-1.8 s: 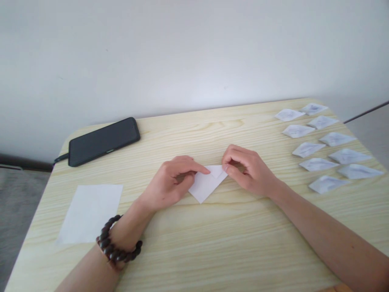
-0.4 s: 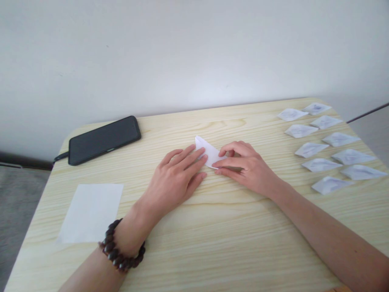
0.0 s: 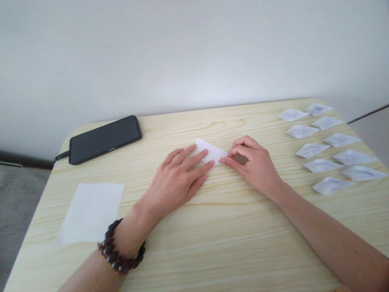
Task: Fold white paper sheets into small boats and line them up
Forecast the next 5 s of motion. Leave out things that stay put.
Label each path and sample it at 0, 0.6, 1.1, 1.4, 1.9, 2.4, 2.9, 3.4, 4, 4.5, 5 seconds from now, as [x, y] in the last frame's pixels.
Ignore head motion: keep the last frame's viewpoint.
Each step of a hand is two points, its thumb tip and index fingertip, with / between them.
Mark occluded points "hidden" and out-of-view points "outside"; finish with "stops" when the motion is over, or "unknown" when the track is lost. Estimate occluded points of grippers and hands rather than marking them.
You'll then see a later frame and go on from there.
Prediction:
right hand: [221, 159]/[228, 160] [224, 158]/[227, 160] [222, 156]/[230, 156] [226, 155]/[228, 156] [224, 154]/[230, 156] [223, 156]/[228, 153] [225, 159]/[228, 150] [237, 155]/[231, 146] [232, 157]/[230, 147] [224, 160]/[227, 151] [228, 160]/[227, 150]

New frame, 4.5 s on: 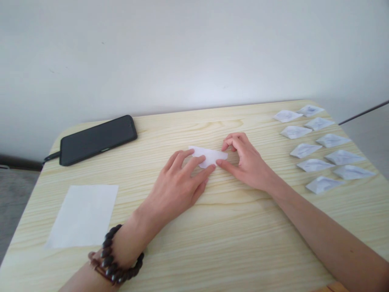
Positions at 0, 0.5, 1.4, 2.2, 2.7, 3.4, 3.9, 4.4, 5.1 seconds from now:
folded white paper boat: [208, 157] [208, 158] [208, 157] [208, 163] [208, 163] [208, 164] [206, 165] [208, 167] [205, 168]
left hand: [204, 178]/[214, 169] [204, 178]/[212, 173] [204, 178]/[211, 173] [199, 167]/[201, 155] [198, 168]/[201, 164] [196, 169]/[201, 163] [197, 167]/[198, 155] [199, 168]/[200, 154] [193, 162]/[199, 163]
right hand: [221, 161]/[224, 152] [224, 161]/[223, 151] [224, 160]/[221, 145] [217, 164]/[215, 159] [221, 162]/[217, 165] [224, 164]/[216, 165] [217, 166]/[213, 165] [219, 167]/[217, 169] [218, 178]/[217, 168]

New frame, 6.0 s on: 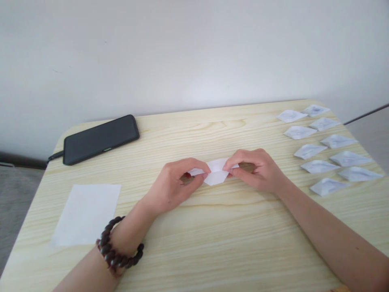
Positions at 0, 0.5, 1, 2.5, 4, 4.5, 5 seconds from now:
folded white paper boat: [216, 171] [214, 167] [213, 167] [212, 162] stops
left hand: [205, 175]/[209, 175] [205, 170]/[206, 161] [205, 167]/[204, 165] [200, 166]/[198, 169] [197, 169]/[193, 173] [201, 171]/[199, 165] [199, 169]/[206, 164]
right hand: [230, 169]/[226, 172] [226, 167]/[218, 148] [225, 166]/[227, 165] [225, 162]/[227, 165] stops

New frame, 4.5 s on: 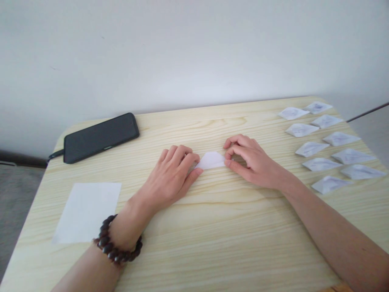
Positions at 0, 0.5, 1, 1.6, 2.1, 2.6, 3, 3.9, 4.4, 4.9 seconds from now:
folded white paper boat: [212, 161] [213, 159] [212, 160] [212, 158] [211, 158] [212, 159] [211, 158] [206, 155] [208, 159] [208, 165]
left hand: [201, 169]/[199, 163] [199, 167]/[206, 162] [198, 165]/[205, 162] [195, 164]/[210, 165] [192, 167]/[210, 167] [193, 167]/[208, 168] [193, 167]/[208, 168] [192, 167]/[206, 166] [204, 172]/[205, 160] [203, 171]/[205, 166]
right hand: [227, 162]/[228, 163] [227, 162]/[228, 163] [228, 159]/[227, 160] [233, 159]/[226, 156] [232, 161]/[215, 168] [239, 158]/[226, 169] [233, 165]/[219, 170] [236, 161]/[228, 160] [224, 161]/[218, 161] [223, 164]/[218, 163]

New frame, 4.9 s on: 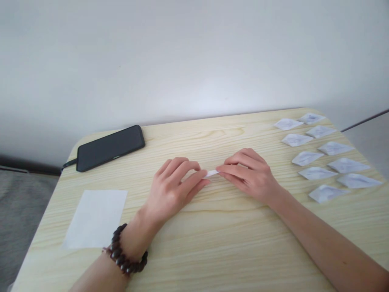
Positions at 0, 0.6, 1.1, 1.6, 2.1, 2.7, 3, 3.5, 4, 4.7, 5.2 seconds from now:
folded white paper boat: [209, 174] [206, 176] [212, 183] [211, 179] [206, 183] [203, 184] [202, 182] [209, 169] [203, 173] [204, 179] [206, 178]
left hand: [204, 180]/[206, 175] [201, 178]/[183, 187] [208, 185]/[185, 192] [202, 180]/[206, 179] [211, 186]/[210, 177] [208, 182]/[205, 178] [209, 183]/[212, 181] [202, 174]/[207, 169] [201, 179]/[213, 175] [212, 184]/[212, 171] [215, 188]/[210, 179]
right hand: [223, 173]/[218, 172] [220, 175]/[220, 174] [221, 176]/[220, 176] [223, 172]/[221, 170] [222, 177]/[219, 180] [220, 177]/[217, 174] [218, 178]/[219, 178] [223, 172]/[223, 173] [219, 178]/[219, 178] [222, 178]/[219, 167] [225, 173]/[227, 164]

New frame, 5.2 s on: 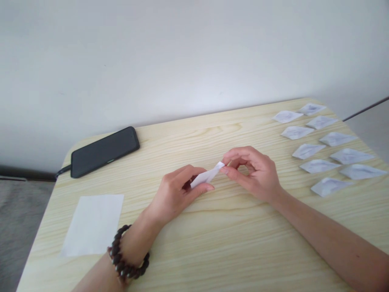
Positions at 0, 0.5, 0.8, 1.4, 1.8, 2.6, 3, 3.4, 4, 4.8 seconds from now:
folded white paper boat: [203, 178] [200, 184] [200, 180] [200, 179] [195, 188] [193, 201] [192, 202] [196, 193] [195, 192] [218, 167]
left hand: [214, 187]/[208, 177] [210, 189]/[212, 182] [206, 183]/[213, 178] [207, 181]/[210, 180] [212, 188]/[216, 187] [212, 184]/[213, 189] [211, 183]/[210, 192] [212, 189]/[214, 195] [213, 186]/[213, 193] [211, 181]/[207, 168]
right hand: [222, 172]/[225, 161] [219, 179]/[220, 178] [219, 178]/[218, 177] [216, 181]/[219, 177] [219, 185]/[218, 184] [220, 186]/[216, 186] [220, 188]/[215, 188] [219, 191]/[223, 194] [221, 193]/[225, 194] [229, 165]/[236, 169]

